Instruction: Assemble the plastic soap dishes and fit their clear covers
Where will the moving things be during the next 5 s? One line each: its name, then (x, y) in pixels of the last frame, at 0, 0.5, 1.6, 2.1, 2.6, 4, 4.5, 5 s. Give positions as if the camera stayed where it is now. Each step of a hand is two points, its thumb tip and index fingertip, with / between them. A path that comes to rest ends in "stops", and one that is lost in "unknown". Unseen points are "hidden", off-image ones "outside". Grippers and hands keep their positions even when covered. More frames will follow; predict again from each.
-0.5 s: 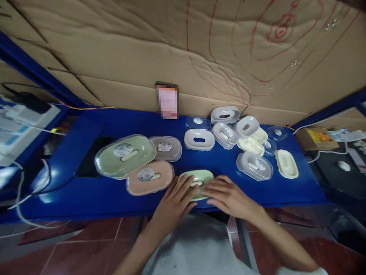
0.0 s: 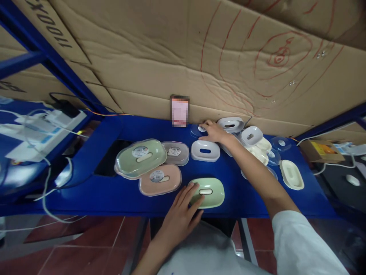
small green slotted soap dish insert: (206, 192) (209, 189) (205, 189) (203, 143) stops
clear cover with sticker: (200, 130) (209, 180) (205, 187) (203, 142) stops
lavender slotted soap dish insert: (205, 150) (205, 150) (226, 160) (224, 191) (210, 180) (212, 179) (214, 177) (212, 173)
cream soap dish base: (292, 174) (292, 174) (292, 174) (292, 174) (268, 193) hidden hidden hidden
clear cover with sticker: (273, 156) (273, 156) (273, 156) (273, 156) (273, 156) (272, 153) (273, 152) (209, 174)
left hand: (199, 207)/(205, 197) (201, 201)/(197, 175) (202, 201)/(206, 190) (202, 196)/(220, 191) (204, 201)/(210, 195) (201, 195)/(205, 189) (204, 191)/(205, 187) (204, 186)/(202, 169)
right hand: (199, 139)/(198, 126) (222, 198)/(216, 179) (224, 176)/(221, 167) (264, 185)/(257, 172) (270, 209)/(271, 198) (268, 154)/(270, 144) (269, 161)/(274, 148) (216, 189)/(208, 175)

